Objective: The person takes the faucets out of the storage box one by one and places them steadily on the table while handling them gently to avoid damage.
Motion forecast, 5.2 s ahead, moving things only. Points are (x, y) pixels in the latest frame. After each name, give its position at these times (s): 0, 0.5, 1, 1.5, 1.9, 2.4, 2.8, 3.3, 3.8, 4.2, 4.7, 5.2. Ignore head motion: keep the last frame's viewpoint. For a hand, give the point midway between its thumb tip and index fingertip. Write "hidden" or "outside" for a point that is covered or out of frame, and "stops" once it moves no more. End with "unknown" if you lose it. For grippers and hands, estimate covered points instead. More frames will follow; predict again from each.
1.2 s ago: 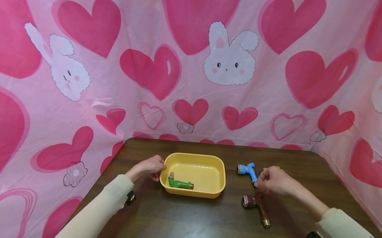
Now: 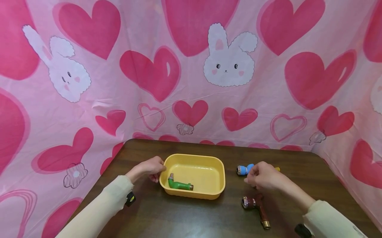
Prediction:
right hand: (249, 185) (245, 182) (242, 180) (239, 179) (236, 179) (232, 178) (226, 177) (220, 176) (215, 176) (212, 177) (208, 176) (205, 176)

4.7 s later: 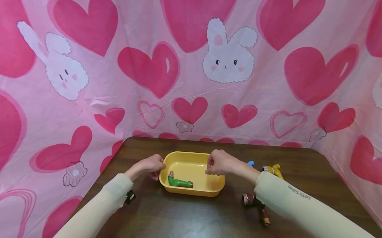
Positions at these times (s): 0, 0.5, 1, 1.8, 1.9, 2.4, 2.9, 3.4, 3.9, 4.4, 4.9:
right hand: (208, 174) (204, 173) (200, 172) (194, 171) (193, 171) (191, 170) (189, 171) (185, 174) (184, 175) (184, 178) (183, 181)

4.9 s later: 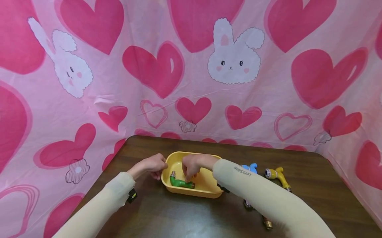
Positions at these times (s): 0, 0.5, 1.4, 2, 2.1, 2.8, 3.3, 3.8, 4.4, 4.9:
green faucet: (181, 184) (181, 184) (182, 184) (182, 183) (183, 183) (187, 180) (190, 178) stops

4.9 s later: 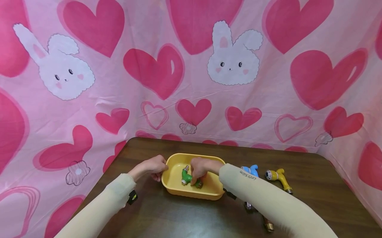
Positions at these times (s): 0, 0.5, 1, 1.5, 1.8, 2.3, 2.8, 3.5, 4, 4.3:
green faucet: (191, 179) (191, 179) (192, 178) (192, 178) (192, 178) (194, 178) (194, 178) (195, 177) (197, 176) (199, 174)
right hand: (193, 184) (193, 183) (194, 182) (194, 182) (194, 183) (196, 182) (196, 183) (197, 182) (199, 182) (200, 180)

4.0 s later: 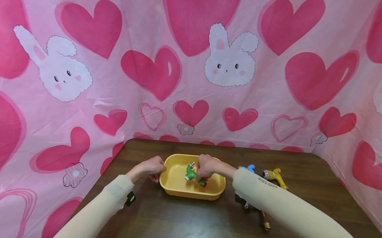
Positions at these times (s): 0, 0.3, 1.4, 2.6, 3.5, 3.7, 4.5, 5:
green faucet: (195, 176) (196, 175) (202, 173) (208, 176) (215, 177) (216, 177) (222, 178) (226, 179)
right hand: (197, 182) (198, 180) (204, 179) (211, 182) (218, 183) (220, 183) (226, 185) (229, 187)

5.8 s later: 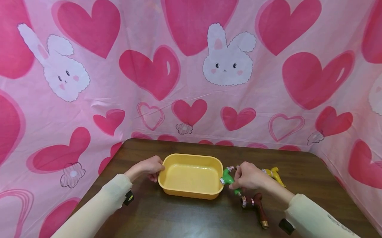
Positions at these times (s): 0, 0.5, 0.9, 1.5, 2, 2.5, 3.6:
green faucet: (231, 182) (235, 184) (239, 186) (244, 189) (248, 192) (253, 195) (260, 198)
right hand: (235, 189) (239, 191) (244, 194) (249, 197) (253, 200) (257, 202) (265, 205)

